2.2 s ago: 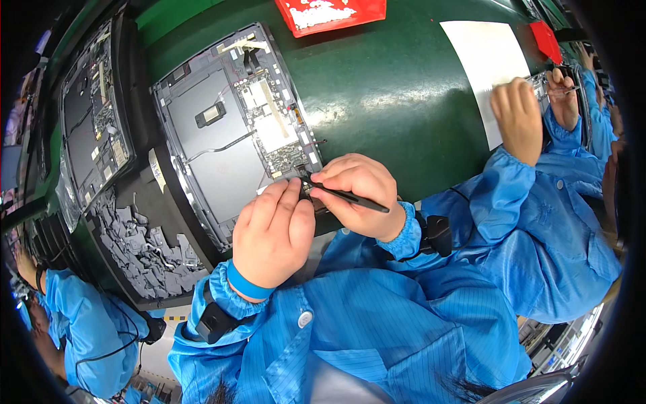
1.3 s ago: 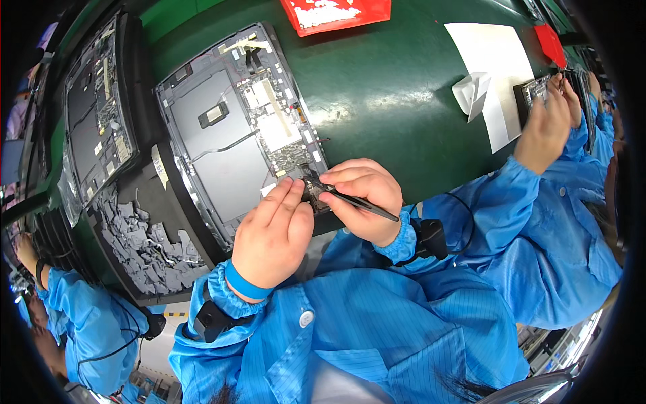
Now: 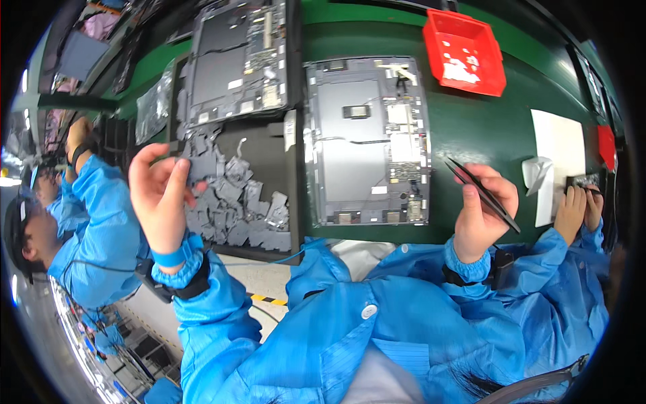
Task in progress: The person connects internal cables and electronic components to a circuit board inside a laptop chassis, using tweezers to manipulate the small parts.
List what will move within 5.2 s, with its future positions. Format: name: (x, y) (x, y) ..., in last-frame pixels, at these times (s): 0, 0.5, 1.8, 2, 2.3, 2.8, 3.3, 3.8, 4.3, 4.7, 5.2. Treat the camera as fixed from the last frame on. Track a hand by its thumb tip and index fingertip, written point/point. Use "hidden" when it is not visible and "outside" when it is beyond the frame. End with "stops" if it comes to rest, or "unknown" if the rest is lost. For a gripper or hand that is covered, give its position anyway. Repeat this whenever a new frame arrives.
black tweezers: (485, 195) (438, 137) (454, 127) (454, 127) (450, 132) (451, 131) (439, 137) (433, 141) (450, 131) (450, 122) (449, 121)
small gray speaker module with cable: (182, 165) (400, 78) (379, 73) (386, 74) (387, 73) (387, 73) (379, 75) (381, 78) (378, 70) (382, 63) (381, 61)
left hand: (180, 161)/(173, 149) (397, 90)/(392, 73) (385, 77)/(377, 64) (393, 83)/(386, 68) (395, 83)/(388, 70) (395, 83)/(390, 70) (386, 88)/(372, 66) (386, 99)/(371, 60) (376, 78)/(376, 63) (379, 68)/(379, 56) (380, 66)/(378, 55)
right hand: (463, 187)/(486, 182) (415, 128)/(428, 121) (433, 118)/(442, 116) (429, 116)/(440, 116) (426, 117)/(438, 123) (427, 116)/(439, 122) (414, 118)/(428, 121) (410, 122)/(424, 124) (430, 120)/(443, 119) (431, 117)/(443, 115) (431, 114)/(440, 116)

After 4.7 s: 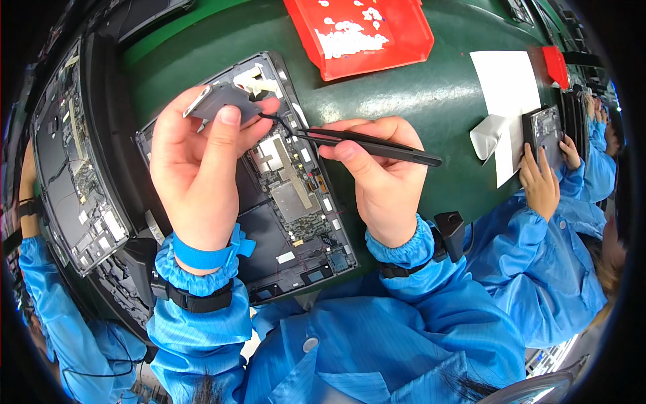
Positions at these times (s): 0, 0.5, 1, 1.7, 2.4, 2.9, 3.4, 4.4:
black tweezers: (371, 145) (369, 145) (367, 150) (360, 152) (346, 177) (339, 166) (392, 178) hidden
small gray speaker module with cable: (222, 103) (219, 102) (236, 102) (237, 102) (234, 102) (236, 94) (233, 94) hidden
left hand: (223, 110)/(220, 82) (223, 108)/(218, 82) (244, 112)/(234, 89) (247, 114)/(236, 91) (247, 117)/(230, 98) (263, 129)/(214, 68) (234, 221)/(166, 188) unknown
right hand: (337, 149)/(358, 134) (335, 143)/(353, 137) (323, 142)/(342, 142) (317, 144)/(338, 146) (304, 155)/(322, 160) (300, 150)/(322, 156) (372, 170)/(369, 165) unknown

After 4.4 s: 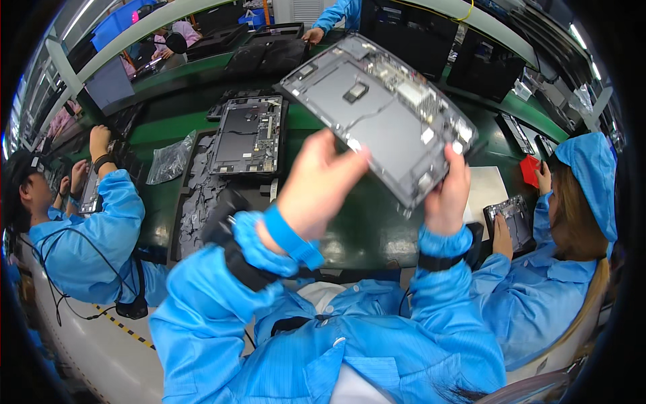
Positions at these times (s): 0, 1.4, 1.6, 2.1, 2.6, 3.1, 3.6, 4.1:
black tweezers: hidden hidden (388, 84) (367, 69) (343, 54) (427, 177) (384, 234) (378, 228)
open gray laptop chassis: (382, 116) (340, 99) (337, 96) (297, 97) (287, 84) stops
open gray laptop chassis: hidden (241, 107) (232, 97) (208, 83) (227, 73) (326, 175) (336, 209) (330, 191)
left hand: (371, 148)/(362, 126) (213, 102)/(210, 116) (202, 93)/(200, 104) (182, 93)/(184, 103) (181, 80)/(189, 83) (280, 126)/(281, 132) (326, 169)/(319, 153) (348, 223)/(352, 215)
right hand: (447, 147)/(443, 136) (377, 93)/(376, 96) (373, 88)/(371, 90) (329, 89)/(327, 94) (332, 54)/(323, 62) (407, 175)/(401, 166) (379, 240)/(391, 232) (374, 230)/(378, 230)

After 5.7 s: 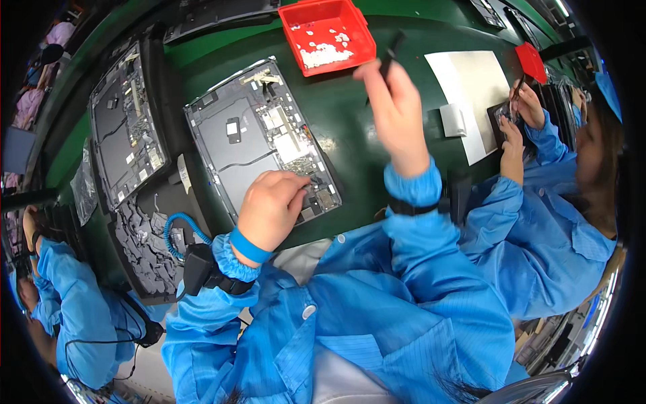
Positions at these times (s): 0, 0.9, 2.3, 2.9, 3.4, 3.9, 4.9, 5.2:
black tweezers: (387, 63) (354, 188) (368, 198) (351, 205) (357, 189) (356, 187) (342, 112) (313, 129)
small gray speaker module with cable: hidden hidden hidden hidden hidden (154, 220) (254, 102) (241, 97)
left hand: (302, 191)/(307, 182) (298, 198)/(302, 191) (311, 219)/(313, 208) (302, 222)/(302, 208) (150, 227)/(145, 220) (162, 225)/(154, 210) (251, 108)/(256, 87) (247, 93)/(241, 81)
right hand: (360, 76)/(359, 75) (328, 192)/(334, 180) (337, 198)/(350, 188) (325, 200)/(335, 192) (336, 191)/(347, 183) (336, 190)/(347, 182) (314, 114)/(319, 100) (292, 128)/(300, 115)

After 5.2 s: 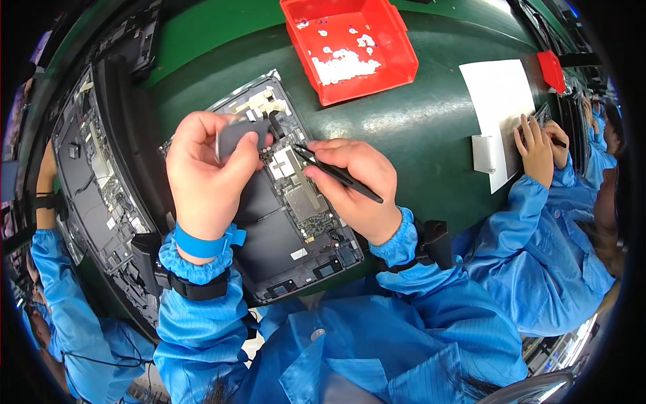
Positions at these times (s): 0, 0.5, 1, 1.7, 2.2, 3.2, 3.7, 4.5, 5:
black tweezers: (339, 175) (360, 156) (357, 154) (365, 148) (363, 144) (363, 164) (359, 170) (353, 179) (358, 215)
small gray speaker module with cable: (242, 136) (249, 115) (248, 116) (257, 114) (257, 112) (252, 112) (253, 111) (263, 102) (263, 102)
left hand: (251, 131)/(240, 112) (257, 120)/(258, 113) (257, 120)/(259, 107) (267, 123)/(252, 102) (267, 120)/(251, 99) (262, 120)/(245, 108) (267, 122)/(244, 106) (282, 141)/(243, 79) (260, 266)/(212, 236)
right hand: (312, 172)/(324, 157) (338, 156)/(351, 145) (341, 154)/(350, 151) (337, 142)/(352, 142) (336, 137)/(351, 141) (328, 153)/(345, 158) (324, 157)/(342, 158) (324, 162)/(339, 165) (348, 224)/(352, 205)

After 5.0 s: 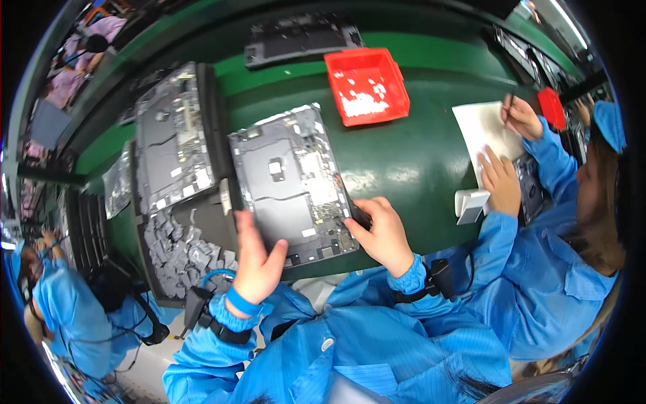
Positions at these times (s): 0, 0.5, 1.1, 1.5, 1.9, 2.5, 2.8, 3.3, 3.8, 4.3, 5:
black tweezers: (359, 214) (445, 217) (458, 161) (464, 118) (462, 112) hidden hidden hidden hidden hidden hidden
open gray laptop chassis: (291, 187) (327, 195) (315, 71) (342, 66) (340, 63) (356, 41) (307, 6) (175, 63) (159, 75) stops
open gray laptop chassis: hidden (123, 113) (123, 113) (151, 99) (147, 101) (115, 93) (167, 124) (186, 146) (178, 141) (168, 153) (154, 166)
open gray laptop chassis: (303, 40) (303, 40) (303, 40) (303, 40) (303, 40) (303, 40) (303, 40) (303, 40) (242, 51) (252, 50) (263, 57)
left hand: (279, 240)/(248, 210) (279, 252)/(291, 231) (77, 154)/(81, 147) (143, 116)/(145, 121) (153, 113)/(151, 122) (102, 127)/(103, 122) (127, 176)/(127, 154) (162, 194)/(149, 176) (159, 206)/(147, 190) (167, 216)/(156, 205) (141, 249)/(132, 233)
right hand: (351, 219)/(356, 207) (410, 221)/(400, 201) (436, 108)/(427, 113) (434, 104)/(425, 99) (433, 101)/(424, 102) (451, 64)/(442, 61) outside (197, 23)/(199, 29) (264, 25)/(276, 20) (285, 28)/(288, 24) (344, 40)/(345, 47)

